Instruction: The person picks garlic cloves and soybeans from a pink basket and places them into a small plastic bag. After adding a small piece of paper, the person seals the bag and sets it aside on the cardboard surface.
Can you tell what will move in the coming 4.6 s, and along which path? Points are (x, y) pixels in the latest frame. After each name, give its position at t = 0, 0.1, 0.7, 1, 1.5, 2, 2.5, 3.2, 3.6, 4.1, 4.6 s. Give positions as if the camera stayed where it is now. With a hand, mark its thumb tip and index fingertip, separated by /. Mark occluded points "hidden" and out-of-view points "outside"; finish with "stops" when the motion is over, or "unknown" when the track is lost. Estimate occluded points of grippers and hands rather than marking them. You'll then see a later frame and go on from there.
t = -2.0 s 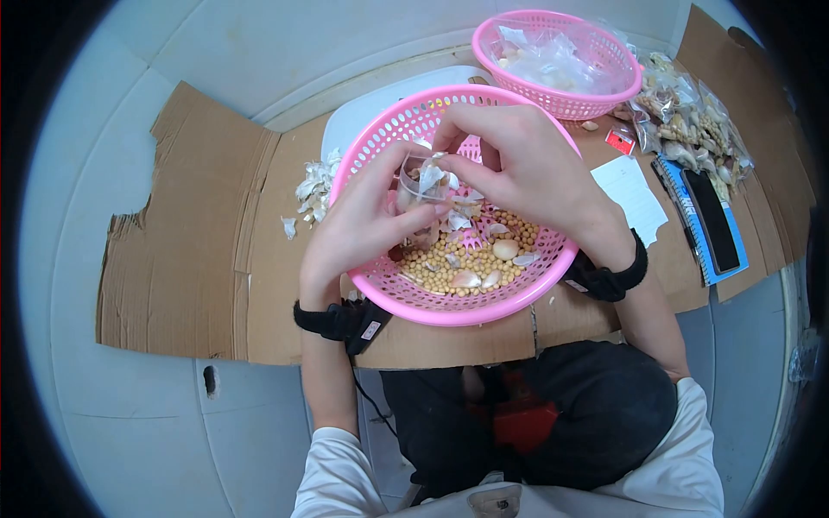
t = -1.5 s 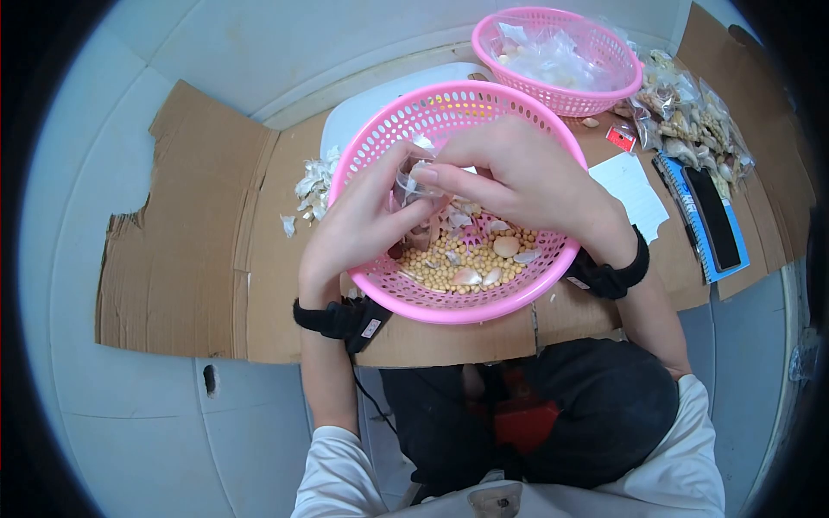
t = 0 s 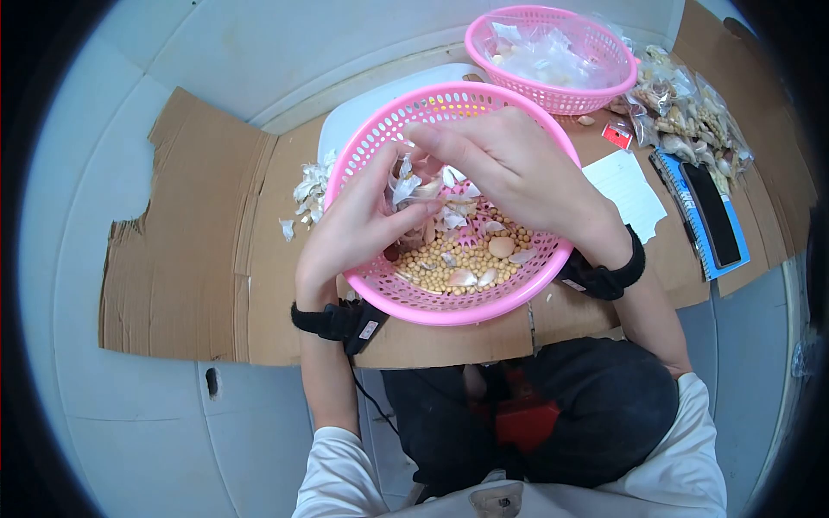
small clear zip bag of garlic and soybeans: (411, 197) (411, 197) (409, 187) (398, 181) (399, 182) (400, 183) (399, 182) (406, 183) (415, 195) (424, 197) (417, 201)
white garlic skin piece: (405, 186) (406, 187) (412, 167) (400, 156) (404, 159) (403, 159) (402, 158) (411, 172) (417, 186) (428, 193) (419, 195)
thin dried stem sliver: hidden hidden hidden hidden hidden hidden (459, 214) (425, 135) (415, 166) (421, 170) hidden
left hand: (429, 203)/(421, 162) (431, 205)/(424, 164) (426, 185)/(407, 156) (418, 167)/(396, 145) (421, 171)/(398, 145) (419, 173)/(396, 145) (422, 170)/(396, 145) (429, 182)/(409, 148) (439, 198)/(421, 159) (442, 208)/(430, 160) (434, 208)/(429, 160)
right hand: (425, 155)/(403, 154) (423, 158)/(402, 161) (445, 112)/(432, 118) (466, 207)/(450, 184) (483, 218)/(475, 201) (484, 222)/(486, 208) (471, 216)/(466, 208) (449, 139)/(449, 136) (445, 161)/(441, 151) (442, 168)/(439, 160) (442, 188)/(431, 181)

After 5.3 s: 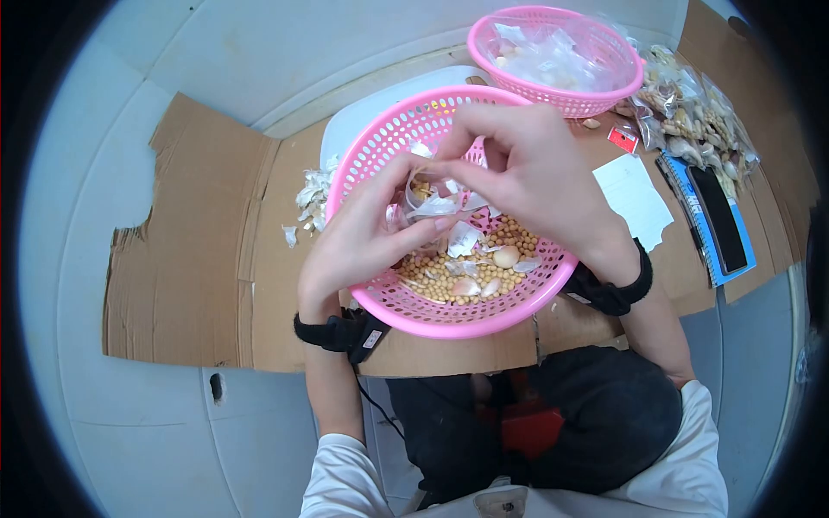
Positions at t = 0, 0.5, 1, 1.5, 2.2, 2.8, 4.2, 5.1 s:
small clear zip bag of garlic and soybeans: (431, 207) (420, 207) (395, 186) (402, 195) (428, 208) (393, 183) (375, 175) (411, 193)
small white paper slip with writing: hidden hidden hidden hidden hidden hidden (434, 152) (441, 128)
left hand: (443, 222)/(439, 171) (432, 219)/(431, 173) (412, 165)/(390, 149) (428, 177)/(399, 159) (449, 221)/(431, 178) (410, 164)/(393, 148) (394, 146)/(375, 133) (443, 212)/(418, 154)
right hand: (448, 164)/(462, 153) (441, 195)/(450, 192) (467, 176)/(467, 165) (487, 215)/(493, 208) (437, 173)/(446, 169) (486, 214)/(475, 208) (454, 158)/(448, 142) (457, 133)/(455, 124)

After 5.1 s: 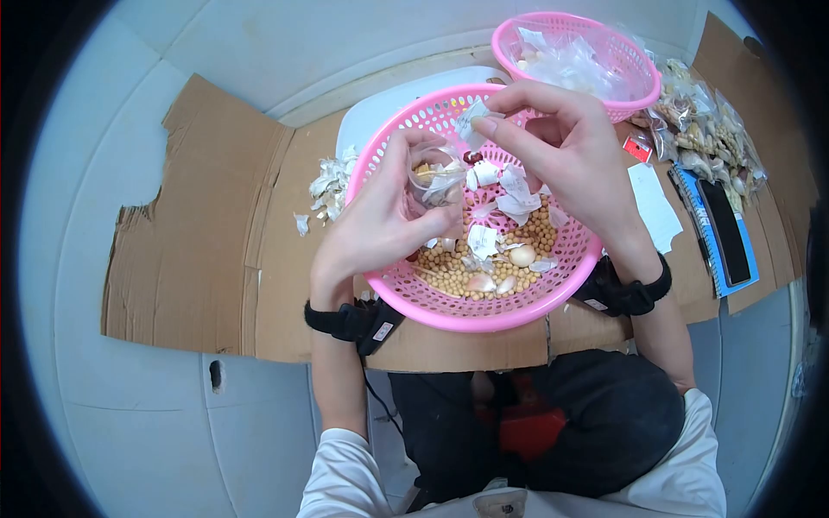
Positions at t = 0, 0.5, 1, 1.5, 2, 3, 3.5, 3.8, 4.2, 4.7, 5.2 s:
small clear zip bag of garlic and soybeans: (435, 185) (445, 193) (448, 195) (447, 196) (452, 207) (456, 218) (445, 211) (438, 197) (444, 190) (461, 206) (454, 211)
small white paper slip with writing: (473, 123) (456, 143) (457, 158) (452, 163) (457, 179) (465, 203) (452, 184) (444, 171) (455, 171) hidden hidden
left hand: (467, 206)/(444, 148) (467, 217)/(442, 153) (467, 224)/(450, 153) (468, 221)/(444, 157) (473, 210)/(462, 160) (459, 194)/(470, 170) (432, 163)/(444, 155) (423, 148)/(440, 148) (423, 147)/(431, 144) (443, 165)/(450, 160) (446, 172)/(448, 172)
right hand: (489, 128)/(486, 120) (481, 147)/(477, 136) (491, 158)/(484, 146) (494, 160)/(493, 152) (490, 174)/(488, 168) (485, 183)/(482, 172) (469, 148)/(477, 144) (465, 168)/(479, 172) (479, 150)/(480, 156) (474, 167)/(472, 160) (469, 176)/(474, 174)

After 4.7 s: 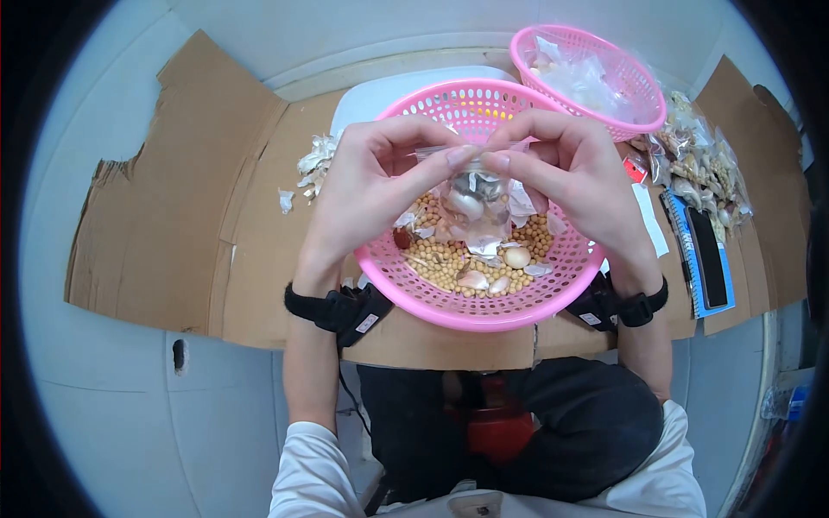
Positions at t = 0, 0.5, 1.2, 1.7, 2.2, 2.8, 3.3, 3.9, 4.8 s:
small clear zip bag of garlic and soybeans: (471, 198) (462, 203) (450, 128) (718, 85) (679, 121) hidden hidden hidden hidden
small clear zip bag: hidden hidden hidden hidden hidden (598, 74) (464, 146) (470, 165) (449, 179)
left hand: (462, 154)/(467, 150) (462, 161)/(461, 163) (347, 71)/(380, 65) (363, 76)/(400, 73) (381, 81)/(409, 82) (393, 88)/(420, 88) (413, 102)/(422, 89) (444, 155)/(449, 98) (476, 223)/(479, 132)
right hand: (495, 160)/(491, 153) (486, 169)/(488, 168) (462, 188)/(481, 147) (710, 95)/(719, 97) (664, 86)/(675, 84) (588, 74)/(582, 71) (477, 129)/(461, 114) (483, 155)/(484, 169) (478, 178)/(464, 178)

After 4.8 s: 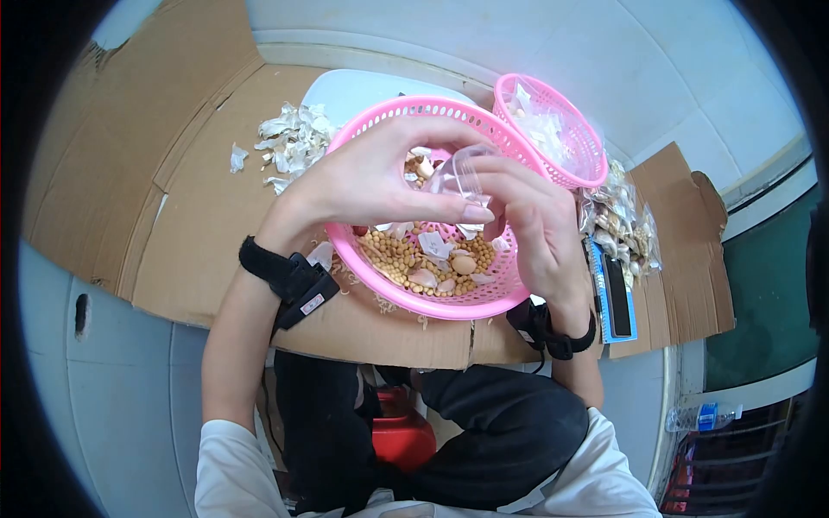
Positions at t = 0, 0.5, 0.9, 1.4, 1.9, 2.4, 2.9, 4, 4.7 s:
small clear zip bag: (457, 179) (443, 171) (433, 109) (433, 114) (421, 89) (411, 83) (418, 87) (422, 117) (432, 153)
left hand: (471, 222)/(484, 149) (473, 201)/(475, 168) (471, 126)/(463, 119) (461, 128)/(454, 114) (440, 79)/(439, 66) (444, 84)/(417, 69) (446, 91)/(419, 72) (456, 142)/(446, 103) (445, 188)/(453, 127)
right hand: (503, 184)/(469, 182) (495, 187)/(460, 182) (567, 128)/(531, 140) (439, 214)/(441, 192) (453, 202)/(442, 182) (422, 218)/(404, 164) (457, 209)/(443, 185) (462, 198)/(453, 175) (478, 133)/(488, 124)

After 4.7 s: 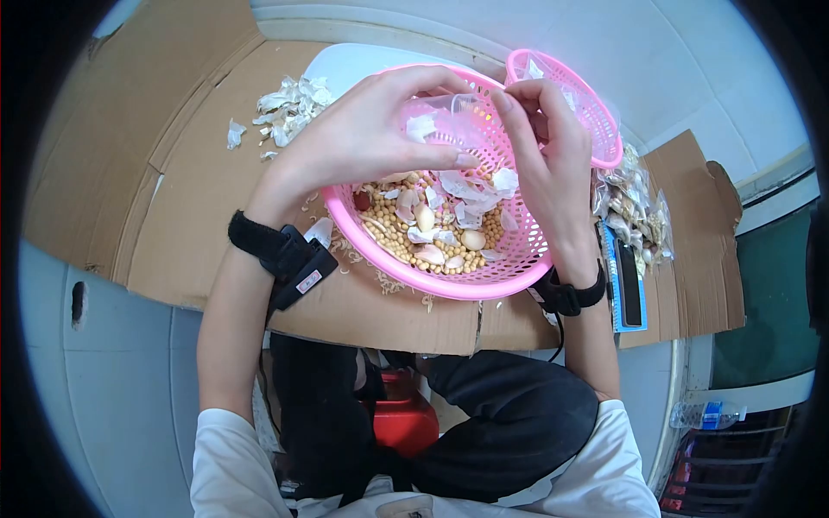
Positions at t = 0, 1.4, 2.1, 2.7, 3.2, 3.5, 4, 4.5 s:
small clear zip bag: (440, 122) (422, 78) (433, 92) (437, 131) (435, 123) (440, 123) stops
brownish garlic piece: (395, 170) (395, 170) (519, 91) (481, 115) (461, 114) (440, 128) stops
left hand: (453, 159)/(463, 95) (458, 62)/(440, 72) (464, 110)/(454, 87) (463, 175)/(477, 109) (456, 165)/(464, 102) (456, 155)/(456, 103) (466, 161)/(459, 107) (466, 159)/(459, 101)
right hand: (490, 101)/(501, 93) (453, 177)/(453, 168) (513, 103)/(519, 89) (470, 134)/(483, 120) (477, 127)/(473, 121) (509, 118)/(510, 109) (512, 182)/(503, 171) (501, 176)/(505, 171)

